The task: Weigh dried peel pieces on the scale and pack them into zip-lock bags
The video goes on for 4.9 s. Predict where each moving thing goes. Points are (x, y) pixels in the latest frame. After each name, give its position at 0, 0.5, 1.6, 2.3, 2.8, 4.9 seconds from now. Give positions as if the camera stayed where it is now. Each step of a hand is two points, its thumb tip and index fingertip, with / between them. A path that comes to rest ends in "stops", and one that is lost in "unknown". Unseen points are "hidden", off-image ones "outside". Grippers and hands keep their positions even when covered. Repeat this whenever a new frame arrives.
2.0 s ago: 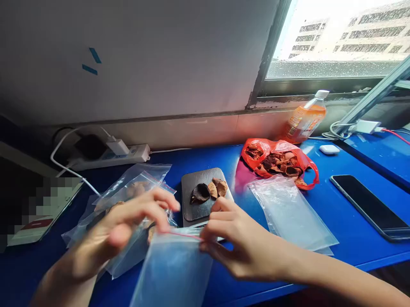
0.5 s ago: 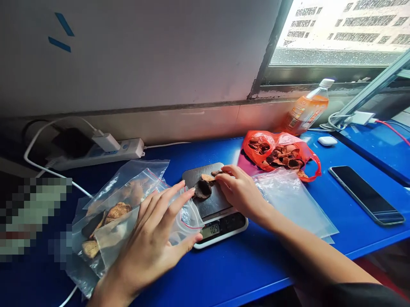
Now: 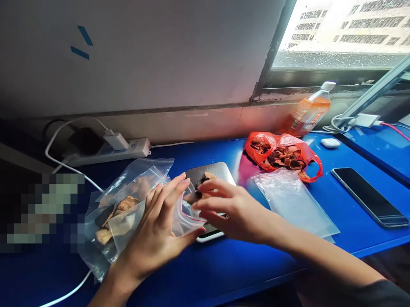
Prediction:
clear zip-lock bag with red seal: (154, 220) (155, 220) (162, 214) (182, 219) (211, 202) (116, 179)
dark curled dried peel piece: (202, 182) (206, 183) hidden hidden (228, 231) (132, 187)
tan dried peel piece: hidden hidden (207, 198) (200, 215) (214, 235) hidden
brown dried peel piece: (192, 198) hidden (175, 207) (193, 229) (209, 247) hidden
left hand: (198, 221)/(189, 183) (195, 219)/(187, 184) (196, 221)/(171, 181) (204, 229)/(165, 184) (191, 174)/(177, 166) (98, 150)/(93, 152)
right hand: (204, 208)/(195, 208) (205, 183)/(207, 176) (216, 195)/(210, 200) (215, 217)/(217, 221) (245, 181)/(244, 170) (227, 209)/(217, 201)

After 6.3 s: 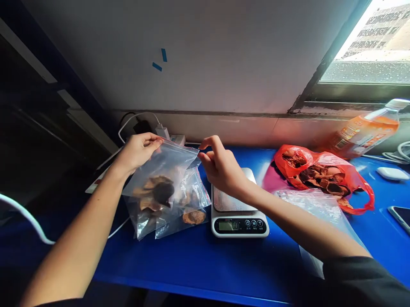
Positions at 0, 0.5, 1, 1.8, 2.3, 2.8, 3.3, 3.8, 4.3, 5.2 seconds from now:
clear zip-lock bag with red seal: (160, 177) (168, 167) stops
handful of dried peel pieces: hidden hidden hidden hidden hidden hidden (322, 174) (238, 188) (240, 192) (240, 192)
right hand: (198, 160)/(195, 153) (118, 258)/(144, 255) (327, 191)/(324, 195) (308, 173)/(298, 168) (307, 172)/(299, 169) (317, 165)/(309, 163) (319, 170)/(313, 166) (239, 188)/(234, 181) (282, 185)/(276, 185) (252, 196)/(248, 188)

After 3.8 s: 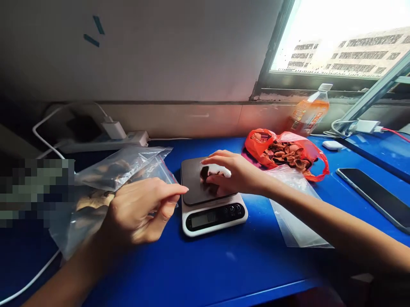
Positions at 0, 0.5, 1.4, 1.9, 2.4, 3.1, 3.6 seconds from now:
rounded dark dried peel piece: hidden hidden hidden hidden (273, 146) (257, 197) (257, 197)
left hand: (169, 197)/(189, 194) (180, 197)/(194, 200) (178, 194)/(188, 192) (177, 191)/(182, 180) (179, 193)/(186, 189) (164, 192)/(165, 180) (174, 190)/(177, 176)
right hand: (210, 175)/(204, 168) (253, 162)/(248, 164) (227, 182)/(220, 174) unknown

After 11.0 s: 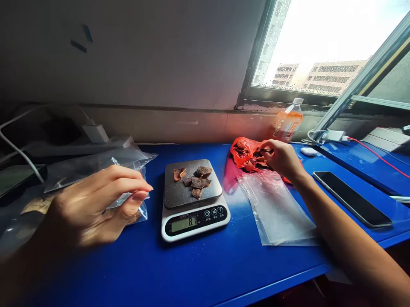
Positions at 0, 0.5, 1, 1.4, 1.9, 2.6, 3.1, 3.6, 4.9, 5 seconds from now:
small orange-brown dried peel piece: hidden hidden (260, 158) (255, 161) (201, 175) (184, 176) stops
clear empty zip-lock bag: (279, 207) (279, 207) (279, 207) (279, 207) (279, 207) (279, 207) (279, 207) (285, 219) (283, 215) (283, 215)
left hand: (137, 193)/(147, 192) (136, 196)/(148, 194) (141, 193)/(154, 194) (145, 193)/(157, 197) (140, 192)/(151, 193) (148, 193)/(154, 195) (142, 189)/(148, 193) (141, 190)/(147, 194) (140, 187)/(145, 192) (139, 187)/(145, 192)
right hand: (264, 153)/(260, 152) (271, 155)/(263, 153) (262, 159)/(261, 157) (257, 160)/(255, 159) (207, 179)/(204, 180) (268, 182)/(259, 181) (253, 182)/(249, 184) (247, 183)/(241, 185) unknown

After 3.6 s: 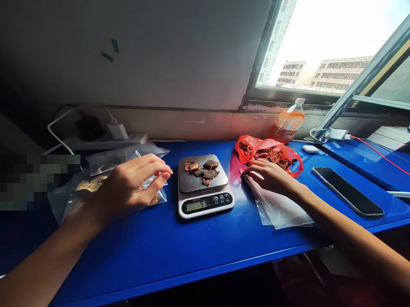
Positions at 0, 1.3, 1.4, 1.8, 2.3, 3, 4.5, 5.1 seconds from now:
small dark dried peel piece: hidden hidden hidden (244, 161) (203, 164) stops
left hand: (165, 174)/(168, 178) (163, 172)/(167, 176) (163, 172)/(167, 176) (166, 175)/(170, 178) (162, 175)/(166, 176) (167, 177)/(171, 179) (171, 190)/(177, 190) (181, 178)/(183, 179)

